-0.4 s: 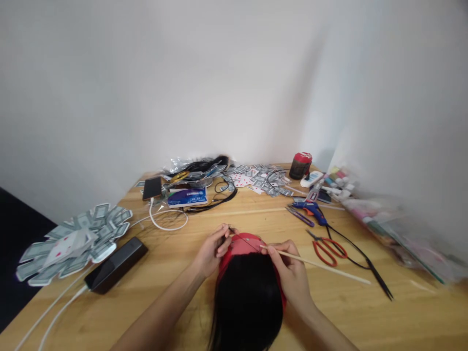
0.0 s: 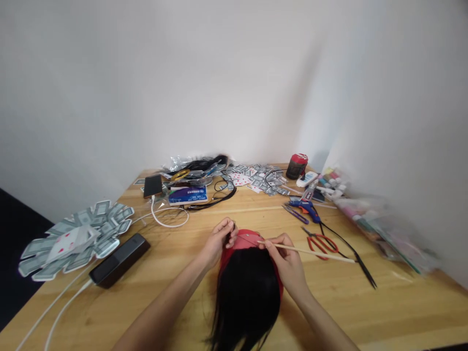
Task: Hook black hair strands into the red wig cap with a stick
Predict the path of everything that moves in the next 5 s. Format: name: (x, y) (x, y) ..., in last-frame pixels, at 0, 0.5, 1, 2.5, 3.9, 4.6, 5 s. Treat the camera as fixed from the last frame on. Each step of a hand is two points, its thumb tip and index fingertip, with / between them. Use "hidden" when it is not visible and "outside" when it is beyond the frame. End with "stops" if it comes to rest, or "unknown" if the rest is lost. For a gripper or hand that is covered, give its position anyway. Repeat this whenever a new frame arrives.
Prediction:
long wooden hook stick: (306, 252) (302, 248) (298, 239) (299, 234) (295, 231) (291, 227) (295, 227)
small bunch of black hair strands: (235, 232) (237, 226) (238, 227) (241, 224) (237, 224) (240, 226) (242, 229)
left hand: (235, 221)/(240, 219) (239, 219)/(233, 225) (238, 217)/(233, 224) (241, 219)/(238, 232) (238, 216)/(234, 226) (240, 220)/(238, 233) (241, 224)/(239, 236)

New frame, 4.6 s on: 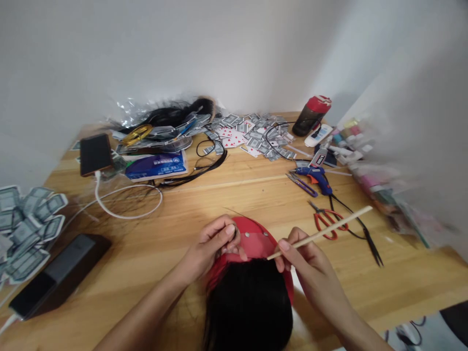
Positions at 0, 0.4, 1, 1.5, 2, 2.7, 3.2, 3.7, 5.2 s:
long wooden hook stick: (320, 234) (327, 235) (328, 236) (334, 238) (380, 224) (345, 308) outside (295, 312) (316, 276)
small bunch of black hair strands: (235, 232) (238, 235) (239, 236) (208, 242) (154, 233) (176, 281) hidden hidden hidden
left hand: (236, 226)/(232, 241) (237, 229)/(234, 245) (237, 230)/(235, 247) (205, 235)/(212, 244) (150, 231)/(155, 232) (167, 280)/(181, 275) (264, 280)/(281, 281) (230, 331)/(246, 321) (257, 291)/(283, 271)
right hand: (278, 238)/(288, 256) (283, 241)/(293, 262) (285, 238)/(296, 259) (286, 235)/(292, 254) (309, 218)/(316, 235) (278, 264)/(272, 249) outside (269, 279)/(254, 274) (282, 266)/(291, 272)

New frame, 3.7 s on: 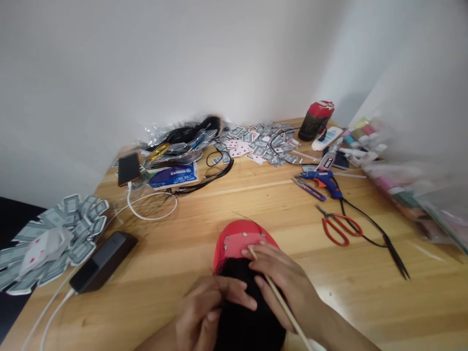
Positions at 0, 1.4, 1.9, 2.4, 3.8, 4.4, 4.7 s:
long wooden hook stick: (282, 301) (304, 270) (324, 266) (311, 273) (328, 242) (319, 233) (319, 233)
left hand: (218, 304)/(236, 303) (247, 280)/(271, 264) unknown
right hand: (262, 272)/(245, 265) (275, 262)/(280, 266) (284, 254)/(288, 258) (276, 259)/(278, 271) (276, 245)/(281, 254) (275, 242)/(279, 253) unknown

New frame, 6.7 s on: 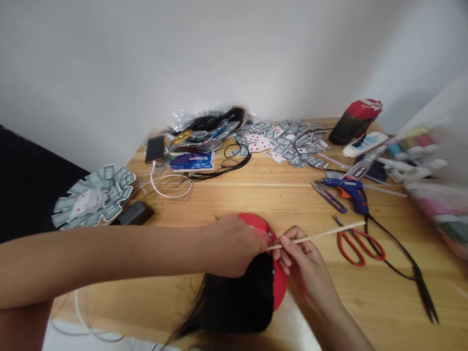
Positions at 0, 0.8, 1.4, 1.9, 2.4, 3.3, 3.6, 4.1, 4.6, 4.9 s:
long wooden hook stick: (316, 236) (309, 235) (336, 262) (335, 264) (329, 261) (339, 280) (338, 278) (337, 273) (335, 266) (339, 272)
small bunch of black hair strands: hidden (223, 241) (235, 239) (237, 238) (234, 221) (227, 210) stops
left hand: (247, 254)/(254, 254) (245, 247)/(241, 265) (242, 239)/(248, 256) (242, 239)/(251, 253) (234, 217)/(237, 228) (228, 206)/(224, 216) stops
right hand: (280, 235)/(285, 249) (280, 233)/(284, 246) (283, 247)/(280, 255) (285, 250)/(284, 257) (283, 247)/(280, 258) (283, 251)/(280, 256) (284, 251)/(281, 256) (276, 244)/(272, 255) stops

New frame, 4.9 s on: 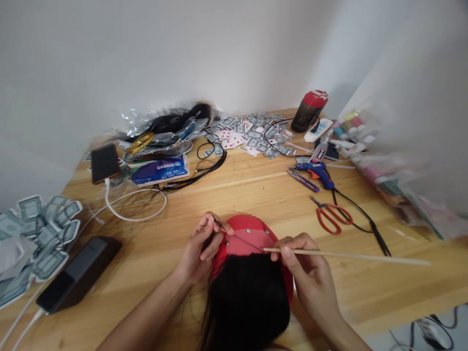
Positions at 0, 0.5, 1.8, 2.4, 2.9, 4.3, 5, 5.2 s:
long wooden hook stick: (345, 255) (332, 242) (334, 238) (338, 240) (350, 239) (285, 323) (286, 301) (279, 312)
small bunch of black hair strands: (218, 222) (219, 222) (223, 231) (222, 234) (140, 270) (217, 254) (206, 256) (203, 256)
left hand: (217, 217)/(216, 232) (218, 217)/(217, 229) (224, 222)/(224, 235) (221, 226)/(219, 240) (147, 251)/(145, 260) (230, 245)/(248, 238) (231, 331)/(254, 321) (201, 260)/(218, 255)
right hand: (281, 244)/(280, 258) (281, 242)/(280, 254) (286, 237)/(293, 259) (288, 235)/(294, 255) (293, 230)/(297, 246) (256, 306)/(256, 324) (259, 269)/(251, 267) (253, 289)/(246, 294)

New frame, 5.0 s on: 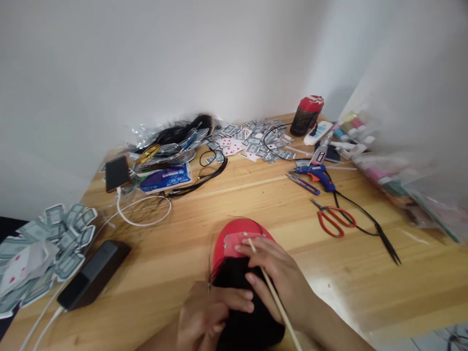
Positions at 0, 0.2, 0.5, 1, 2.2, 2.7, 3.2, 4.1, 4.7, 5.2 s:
long wooden hook stick: (277, 300) (270, 310) (295, 270) (330, 219) (335, 187) (343, 190) (347, 179) (300, 215) (288, 216) (336, 202)
small bunch of black hair strands: (202, 255) (199, 256) (236, 211) (252, 180) (249, 178) (257, 174) (186, 171) (247, 183) (249, 187) (253, 179)
left hand: (222, 324)/(243, 316) (197, 259)/(212, 255) (231, 211)/(245, 216) (247, 184)/(254, 185) (237, 172)/(235, 193) (240, 175)/(239, 196) (181, 156)/(187, 177) (245, 183)/(246, 198) (241, 183)/(240, 193) (233, 184)/(235, 195)
right hand: (253, 270)/(245, 267) (247, 289)/(239, 293) (250, 230)/(247, 214) (256, 180)/(254, 188) (266, 172)/(263, 176) (284, 157)/(283, 165) (320, 146)/(318, 154) (267, 175)/(265, 176) (260, 183)/(259, 189) (278, 168)/(278, 178)

